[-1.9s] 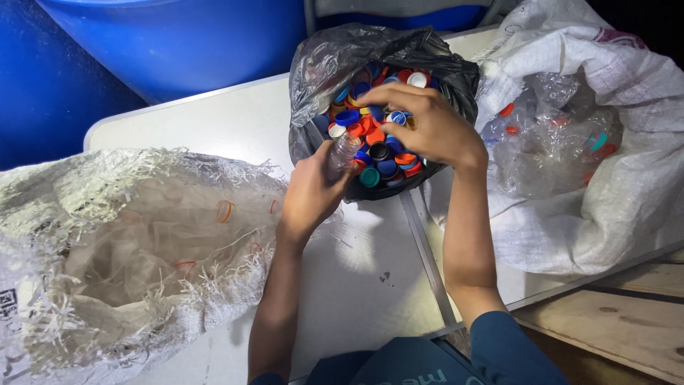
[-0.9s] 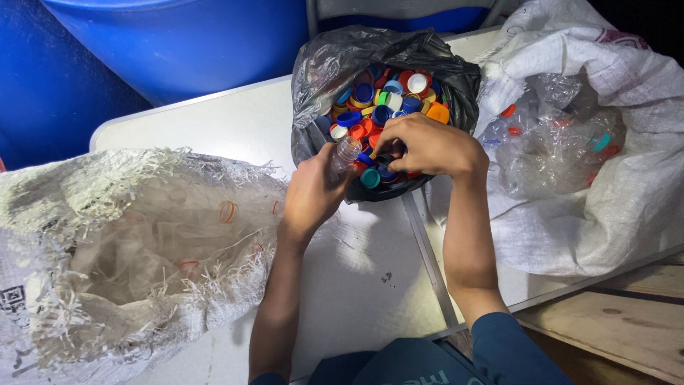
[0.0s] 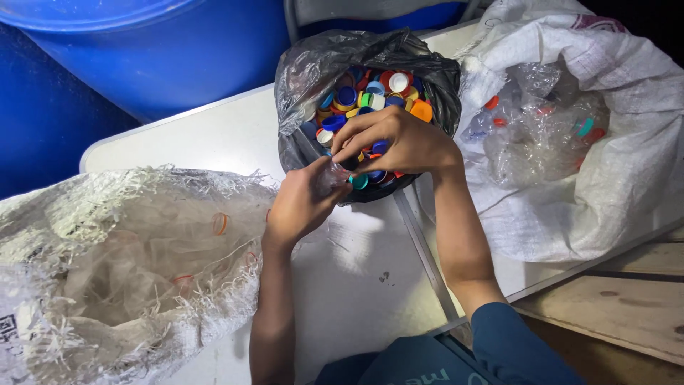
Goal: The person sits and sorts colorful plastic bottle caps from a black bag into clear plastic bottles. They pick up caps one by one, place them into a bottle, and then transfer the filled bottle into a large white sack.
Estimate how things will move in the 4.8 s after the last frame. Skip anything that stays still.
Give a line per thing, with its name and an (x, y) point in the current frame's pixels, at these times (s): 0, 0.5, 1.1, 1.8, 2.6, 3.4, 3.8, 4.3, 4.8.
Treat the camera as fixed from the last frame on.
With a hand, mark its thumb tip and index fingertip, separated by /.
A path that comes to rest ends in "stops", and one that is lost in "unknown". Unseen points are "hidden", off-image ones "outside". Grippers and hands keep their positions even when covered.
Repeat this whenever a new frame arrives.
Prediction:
small clear plastic bottle: (330, 180) (341, 202) (328, 176) (306, 164) (560, 167) (540, 137) stops
black bottle cap: (349, 161) (361, 183) (337, 146) (281, 128) (524, 150) (514, 122) stops
frayed white woven sack with black print: (120, 276) (120, 276) (120, 276) (120, 276) (120, 276) (120, 276) (68, 309) (75, 286) (132, 276)
left hand: (351, 189)/(333, 164) (362, 214)/(352, 193) (348, 185)/(335, 171) (265, 146)/(286, 119) (523, 214)/(522, 172) (423, 192)/(411, 183) (186, 215)/(170, 202) (190, 213)/(174, 190) (330, 228)/(295, 153)
right hand: (358, 179)/(337, 159) (366, 198)/(345, 185) (319, 154)/(335, 144) (330, 185)/(310, 127) (568, 177)/(578, 160) (462, 153)/(475, 102) (253, 236)/(230, 212) (261, 214)/(229, 160) (328, 182)/(313, 172)

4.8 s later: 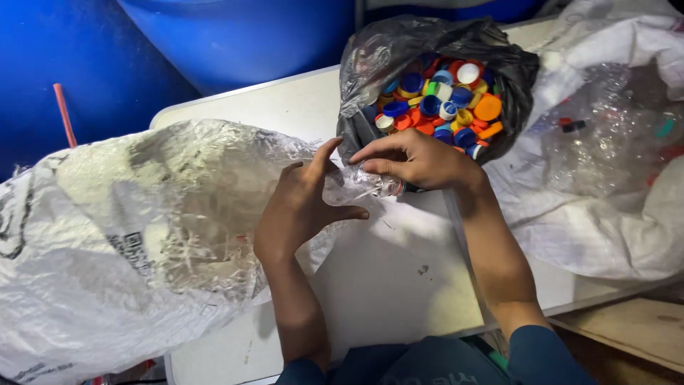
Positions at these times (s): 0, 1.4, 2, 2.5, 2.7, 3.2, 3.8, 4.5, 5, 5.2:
crumpled clear bottle with red neck ring: (361, 184) (444, 103) (388, 148) (409, 152) (398, 152) (383, 151) (378, 150) (379, 156) (384, 167) (384, 169)
left hand: (365, 218)/(341, 139) (339, 184)/(298, 185) (395, 162)/(383, 118) (423, 164)/(413, 123) (413, 162)/(399, 120) (394, 164)/(388, 126) (385, 164)/(380, 125) (387, 171)/(384, 124) (405, 180)/(396, 142) (402, 182)/(394, 145)
right hand: (369, 172)/(354, 160) (449, 143)/(465, 115) (454, 143)/(457, 124) (472, 163)/(475, 150) (465, 164)/(470, 151) (454, 148)/(459, 136) (428, 146)/(418, 128) (413, 170)/(406, 144) (426, 172)/(419, 148) (430, 175)/(423, 150)

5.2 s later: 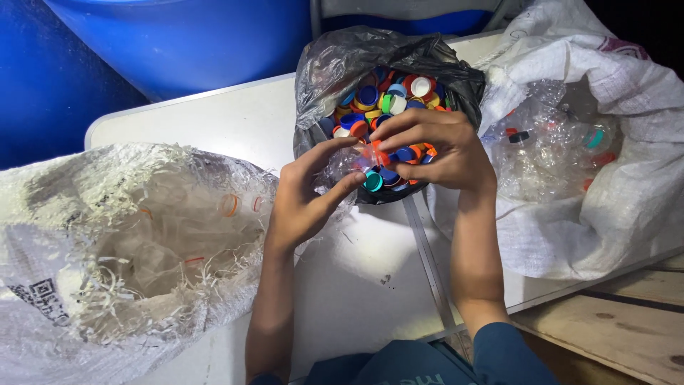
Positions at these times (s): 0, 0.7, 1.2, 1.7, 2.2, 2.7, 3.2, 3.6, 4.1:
crumpled clear bottle with red neck ring: (345, 166) (328, 145) (333, 152) (334, 153) (333, 153) (332, 160) (336, 163) (337, 159) (426, 170)
red bottle cap: (381, 154) (382, 124) (367, 138) (369, 142) (371, 141) (368, 143) (374, 149) (372, 143) (490, 167)
left hand: (364, 178)/(354, 141) (348, 161)/(332, 123) (353, 169)/(337, 131) (356, 170)/(341, 132) (356, 171)/(343, 133) (369, 175)/(354, 138) (364, 181)/(353, 140) (368, 174)/(353, 141) (440, 194)/(441, 151)
right hand: (392, 170)/(383, 145) (394, 132)/(385, 115) (374, 154)/(365, 136) (376, 159)/(372, 134) (368, 146)/(375, 136) (375, 126)/(384, 145) (370, 141)/(387, 146) (376, 129)/(383, 143) (454, 179)/(468, 153)

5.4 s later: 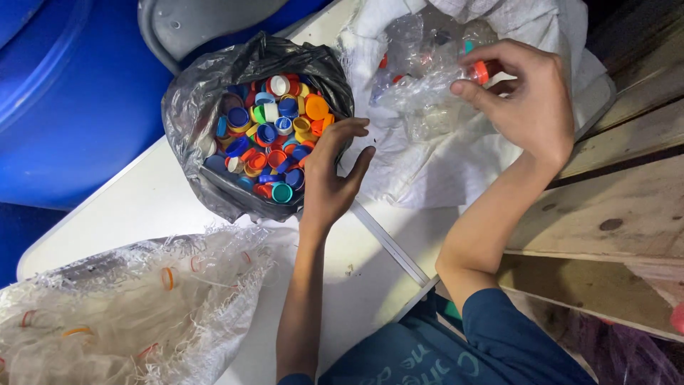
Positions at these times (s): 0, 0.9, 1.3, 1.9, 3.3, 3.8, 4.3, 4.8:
crumpled clear bottle with red neck ring: (430, 91) (416, 64) (377, 69) stops
red bottle cap: (481, 73) (419, 88) (399, 93) stops
clear bottle with orange neck ring: hidden hidden hidden hidden (177, 277) (236, 201) (209, 206) (192, 215)
wide orange bottle cap: (316, 107) (316, 107) (316, 107) (316, 107) hidden (304, 101) (299, 95) (275, 118)
frayed white woven sack with black print: (128, 315) (128, 315) (128, 315) outside outside stops
left hand: (374, 153)/(362, 132) (391, 177)/(386, 151) (228, 254)/(213, 247) (139, 315)/(133, 304) (196, 290)/(160, 257) (226, 211)/(215, 179) (241, 214)/(186, 185) (225, 225)/(174, 189)
right hand: (453, 92)/(461, 64) (403, 78)/(407, 55) (241, 195)/(228, 175) (195, 275)/(180, 269) (250, 150)/(233, 135) (289, 124)/(262, 97) (272, 108)/(253, 90) (243, 134)/(226, 122)

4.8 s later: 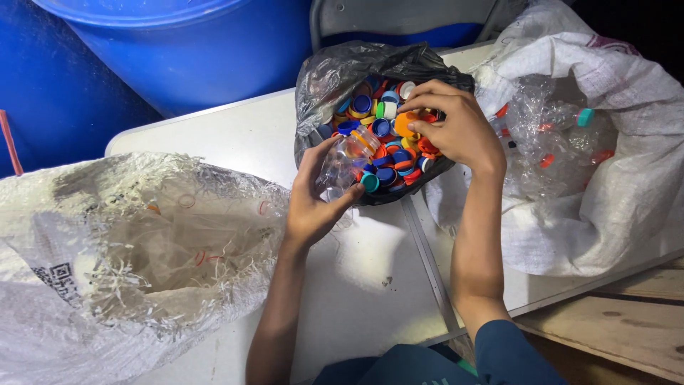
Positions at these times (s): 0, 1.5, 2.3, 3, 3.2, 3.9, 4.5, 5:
clear bottle with orange neck ring: (342, 166) (340, 166) (332, 167) (331, 166) (331, 168) (332, 170) (352, 175) (353, 189)
wide orange bottle cap: hidden hidden hidden (421, 153) (416, 118) (414, 125) (389, 152) (383, 161)
left hand: (365, 189)/(341, 137) (363, 194)/(340, 139) (355, 192)/(335, 139) (352, 192)/(332, 140) (352, 192)/(331, 141) (353, 194)/(335, 143) (369, 197)/(351, 146) (357, 193)/(363, 163)
right hand: (410, 124)/(405, 107) (408, 145)/(408, 112) (400, 127)/(403, 111) (414, 160)/(406, 135) (411, 137)/(407, 116) (416, 145)/(410, 116) (396, 166)/(385, 134) (387, 176)/(376, 147)

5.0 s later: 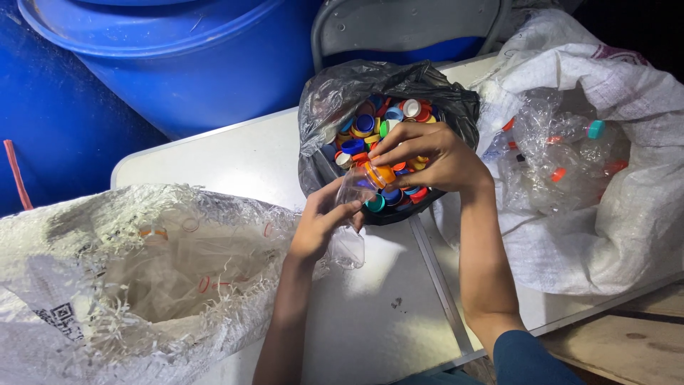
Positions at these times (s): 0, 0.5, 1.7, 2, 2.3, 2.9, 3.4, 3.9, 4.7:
clear bottle with orange neck ring: (355, 201) (352, 204) (354, 211) (352, 211) (346, 208) (379, 207) (568, 196) (550, 167) hidden
wide orange bottle cap: (382, 173) (380, 173) (380, 182) (376, 183) (364, 172) (403, 183) (600, 181) (572, 148) hidden
frayed white woven sack with black print: (137, 287) (137, 287) (137, 287) (137, 287) (137, 287) (137, 287) (137, 287) (137, 287) (90, 306)
left hand: (359, 205)/(364, 175) (366, 214)/(359, 174) (361, 217)/(351, 175) (368, 219)/(357, 178) (360, 207)/(340, 168) (393, 215)/(373, 172) (524, 245)/(539, 212) (499, 247)/(508, 217) (241, 225)/(238, 228)
right hand: (387, 188)/(374, 160) (365, 175)/(384, 167) (359, 185)/(379, 177) (361, 186)/(383, 183) (358, 171)/(375, 177) (377, 190)/(397, 175) (564, 193)/(589, 169) (563, 154)/(568, 144) (271, 235)/(267, 226)

